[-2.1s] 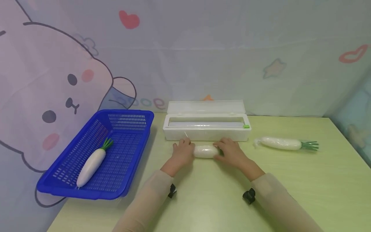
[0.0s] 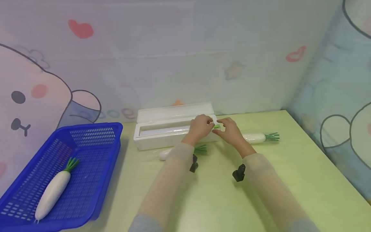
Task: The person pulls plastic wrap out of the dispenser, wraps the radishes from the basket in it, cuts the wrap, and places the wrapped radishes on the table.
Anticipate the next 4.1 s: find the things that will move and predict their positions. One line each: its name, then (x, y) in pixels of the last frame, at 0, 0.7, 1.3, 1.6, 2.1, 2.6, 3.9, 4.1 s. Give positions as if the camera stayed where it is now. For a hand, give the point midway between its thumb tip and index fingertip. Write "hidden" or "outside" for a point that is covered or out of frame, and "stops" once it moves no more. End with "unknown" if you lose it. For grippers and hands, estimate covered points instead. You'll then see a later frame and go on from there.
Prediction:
left hand: (210, 123) (214, 126) (210, 126) (208, 127) (172, 130) (139, 134) (147, 137) (147, 137)
right hand: (212, 125) (212, 126) (212, 127) (211, 127) (212, 127) (213, 127) (209, 131) (209, 133)

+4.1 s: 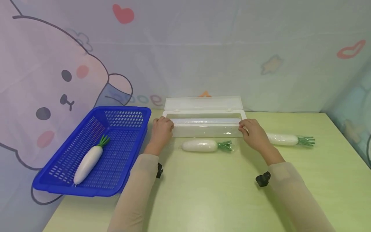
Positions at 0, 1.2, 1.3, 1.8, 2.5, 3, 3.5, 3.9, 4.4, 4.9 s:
white radish with green leaves: (205, 146) (204, 148) (204, 148) (204, 148) (204, 148) (205, 148) (203, 147) (198, 157) (202, 160) (241, 150)
clear plastic wrap sheet: (205, 136) (204, 149) (204, 149) (204, 149) (205, 147) (205, 147) (204, 147) (199, 157) (203, 160) (243, 149)
left hand: (172, 126) (169, 151) (169, 151) (171, 149) (175, 142) (176, 146) (177, 139) (182, 133) (191, 132) (209, 140)
right hand: (235, 128) (236, 154) (235, 155) (232, 153) (229, 143) (230, 152) (229, 150) (216, 181) (214, 189) (270, 151)

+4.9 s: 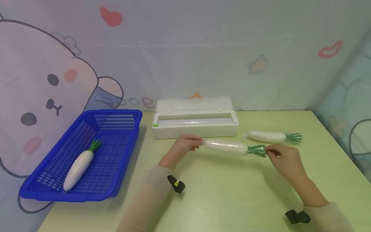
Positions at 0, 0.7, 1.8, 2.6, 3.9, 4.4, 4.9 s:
white radish with green leaves: (231, 149) (279, 149) (271, 138) stops
clear plastic wrap sheet: (231, 149) (280, 148) (273, 140) stops
left hand: (201, 140) (246, 144) (232, 131) (166, 112) (163, 123) (163, 116) (163, 112)
right hand: (260, 149) (302, 146) (306, 133) (245, 103) (222, 117) (224, 113) (223, 109)

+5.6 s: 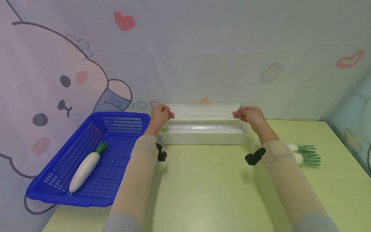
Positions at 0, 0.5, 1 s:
left hand: (169, 110) (169, 106) (168, 102)

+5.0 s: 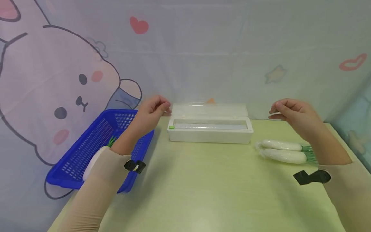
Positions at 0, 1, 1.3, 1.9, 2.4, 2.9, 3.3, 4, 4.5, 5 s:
white radish with green leaves: (95, 160) (95, 160) (95, 160) (95, 160) (95, 160) (95, 160) (95, 160) (95, 160) (100, 159) (103, 159)

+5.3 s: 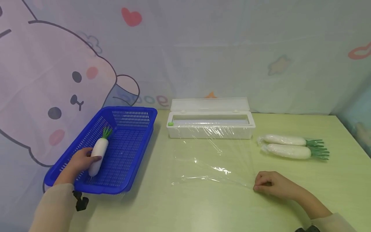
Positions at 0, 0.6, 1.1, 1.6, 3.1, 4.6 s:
white radish with green leaves: (99, 155) (115, 131) (163, 133) (205, 150) (216, 170) (214, 166)
left hand: (101, 151) (117, 130) (160, 134) (197, 149) (199, 163) (176, 161)
right hand: (250, 186) (250, 186) (250, 185) (249, 185) (250, 185) (246, 159)

